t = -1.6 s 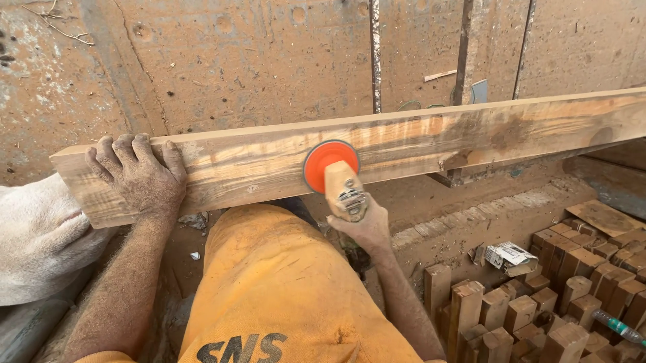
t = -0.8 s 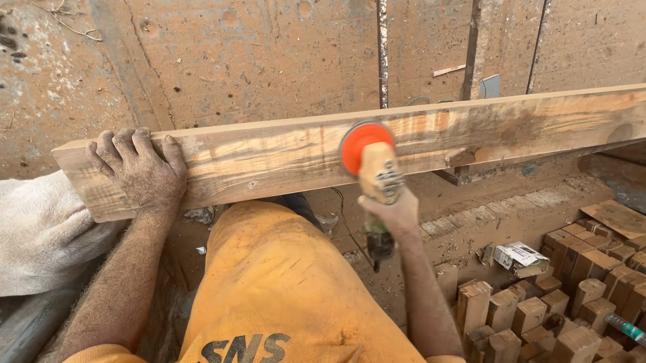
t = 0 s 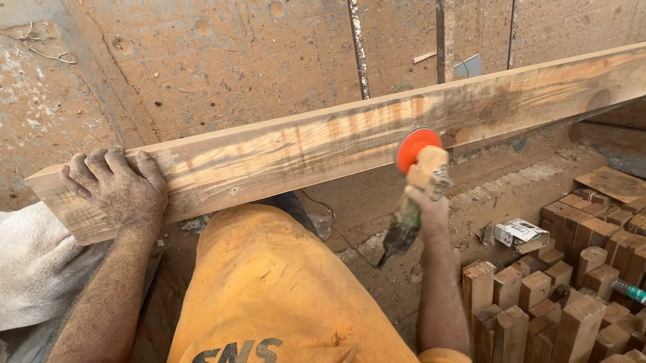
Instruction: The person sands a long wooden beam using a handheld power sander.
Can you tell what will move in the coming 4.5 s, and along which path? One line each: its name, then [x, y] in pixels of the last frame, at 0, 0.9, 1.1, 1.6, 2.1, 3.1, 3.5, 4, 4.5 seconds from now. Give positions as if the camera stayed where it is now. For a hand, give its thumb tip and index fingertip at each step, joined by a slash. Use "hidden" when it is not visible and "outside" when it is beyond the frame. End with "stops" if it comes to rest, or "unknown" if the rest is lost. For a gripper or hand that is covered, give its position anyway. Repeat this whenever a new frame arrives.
handheld power sander with orange disc: [421, 184] [412, 198] [455, 186] [465, 181] [459, 189] [468, 182] [474, 168] [451, 182] [389, 200]
long wooden beam: [378, 131] [386, 135] [382, 134] [390, 133] [393, 130] [397, 129] [400, 117] [404, 119] [414, 116]
left hand: [138, 167]/[121, 163] [132, 170]/[121, 168] [134, 169]/[121, 168] [132, 169]/[119, 166] [134, 165]/[119, 160] [141, 161]/[129, 158] [139, 164]/[126, 161] [131, 161]/[119, 158] [127, 158]/[117, 159]
right hand: [407, 193]/[416, 187] [409, 207]/[419, 200] [442, 189]/[446, 185] [452, 183]/[455, 182] [447, 191]/[450, 187] [460, 183]/[463, 179] [462, 171]/[465, 170] [437, 192]/[445, 188] [382, 215]/[395, 202]

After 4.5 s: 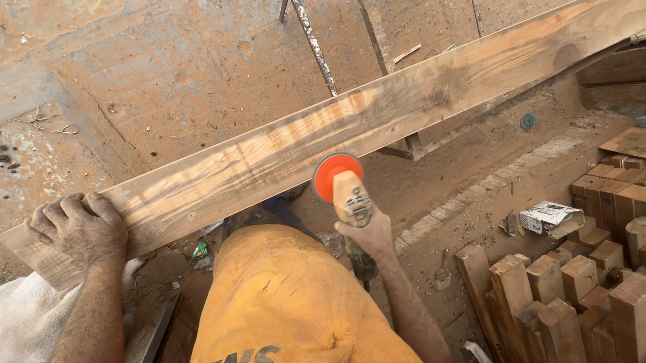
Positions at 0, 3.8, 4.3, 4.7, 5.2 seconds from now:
handheld power sander with orange disc: [351, 204] hidden [534, 243] [533, 186] [518, 138]
long wooden beam: [368, 117] [452, 85] [429, 94] [409, 101] [385, 111]
left hand: [91, 207]/[84, 209] [289, 140]/[256, 124] unknown

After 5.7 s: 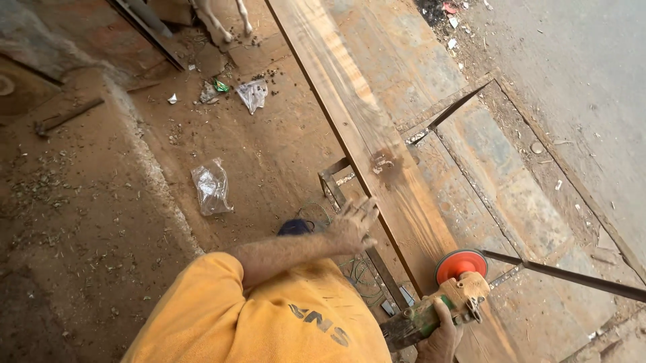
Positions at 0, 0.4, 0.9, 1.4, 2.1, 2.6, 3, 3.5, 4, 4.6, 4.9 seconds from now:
handheld power sander with orange disc: [451, 300] [404, 207] [359, 166] [340, 158] [317, 117] [354, 175] [317, 135] [347, 152] [367, 174] [347, 143] [373, 172]
long wooden beam: [404, 202] [404, 202] [404, 202] [404, 202] [404, 202] [404, 206] [391, 204] [394, 204] [395, 210] stops
left hand: [377, 241]/[375, 207] [371, 262]/[370, 211] [342, 211]/[327, 168] [329, 195]/[322, 165] [309, 148]/[292, 128] [327, 188]/[325, 167] [307, 164]/[299, 142] [327, 178]/[319, 156] [340, 194]/[335, 166] [335, 178]/[327, 152] [349, 200]/[349, 161]
right hand: [439, 302]/[443, 297] [392, 210]/[399, 208] [339, 178]/[356, 175] [333, 173]/[344, 173] [435, 236]/[445, 238] [498, 308]/[509, 311] [494, 305]/[500, 306] [490, 310]/[494, 313] [489, 313]/[495, 316] [489, 322]/[493, 324] [488, 321]/[491, 322]

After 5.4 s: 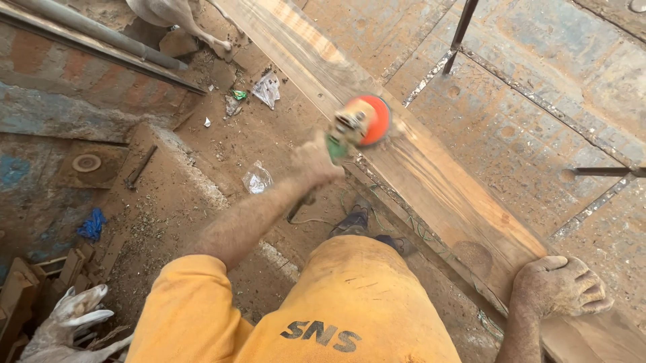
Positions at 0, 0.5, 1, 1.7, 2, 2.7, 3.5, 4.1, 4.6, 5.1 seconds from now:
handheld power sander with orange disc: [348, 131] [386, 160] [398, 168] [305, 142] [313, 140] [338, 171] [264, 154] [280, 127] [357, 192] [338, 164]
long wooden beam: [424, 173] [438, 184] [439, 194] [415, 177] [417, 171] [418, 175] [418, 169] [420, 185] [428, 186] [426, 182]
left hand: [332, 168]/[322, 144] [356, 183]/[349, 156] [361, 186]/[357, 162] [305, 178]/[287, 157] [310, 181]/[295, 158] [315, 203]/[305, 178] [269, 188]/[246, 168] [282, 163]/[261, 142] [334, 215]/[322, 189] [325, 199]/[311, 173]
right hand: [559, 271]/[565, 270] [556, 271]/[563, 270] [553, 272]/[561, 272] [557, 267]/[568, 268] [560, 268]/[571, 267] [560, 264]/[574, 265] [565, 260]/[570, 261] [565, 277]/[566, 279] [574, 273]/[582, 272] [572, 278]/[581, 277]

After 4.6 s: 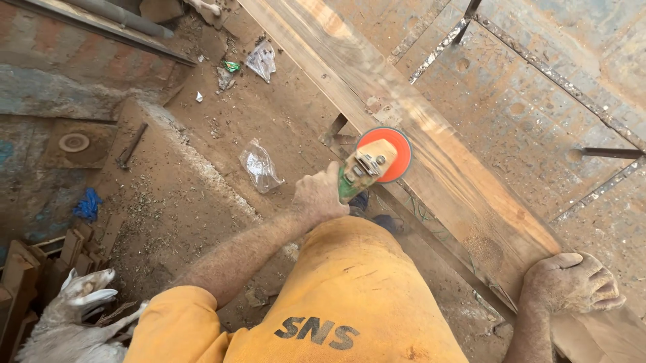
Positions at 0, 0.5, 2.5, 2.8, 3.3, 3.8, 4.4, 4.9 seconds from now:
handheld power sander with orange disc: [363, 171] [345, 141] [412, 171] [348, 84] [484, 238] [498, 282] [480, 298] [394, 173]
long wooden beam: [432, 166] [430, 162] [430, 125] [452, 144] [460, 191] [460, 191] [460, 191] [451, 209]
left hand: [339, 194]/[328, 167] [330, 177]/[316, 148] [374, 192]/[372, 161] [346, 127]/[326, 96] [433, 249]/[446, 213] [440, 291]/[460, 252] [414, 162]/[420, 133] [353, 19]/outside
right hand: [575, 260]/[583, 259] [573, 264]/[580, 264] [602, 280]/[611, 286] [617, 290]/[632, 291] [485, 319]/[487, 316] [470, 272]/[489, 270] [466, 284]/[486, 295] [374, 179]/[404, 191]

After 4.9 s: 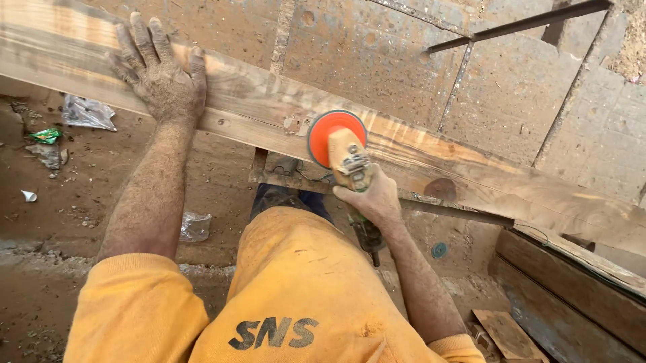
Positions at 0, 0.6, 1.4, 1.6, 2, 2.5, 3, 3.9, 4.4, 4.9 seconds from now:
handheld power sander with orange disc: [350, 171] [376, 185] [377, 205] [464, 235] [434, 226] [451, 233] [440, 229] [385, 211] [443, 223] [465, 198]
long wooden beam: [373, 146] [342, 146] [367, 139] [359, 150] [362, 145] [356, 145] [356, 138] [364, 134] [342, 136] [357, 143]
left hand: [198, 49]/[149, 21] [183, 46]/[141, 25] [175, 44]/[133, 22] [176, 50]/[138, 32] [180, 54]/[141, 29] [182, 51]/[143, 29] [186, 48]/[146, 22] [193, 47]/[157, 25] [188, 50]/[150, 27] [195, 50]/[159, 26]
right hand: [342, 191]/[367, 178] [363, 198]/[383, 189] [367, 218]/[390, 206] [453, 231]/[460, 228] [423, 233]/[434, 230] [436, 235]/[443, 232] [428, 236]/[441, 233] [375, 225]/[397, 217] [430, 223]/[440, 218] [445, 192]/[458, 192]

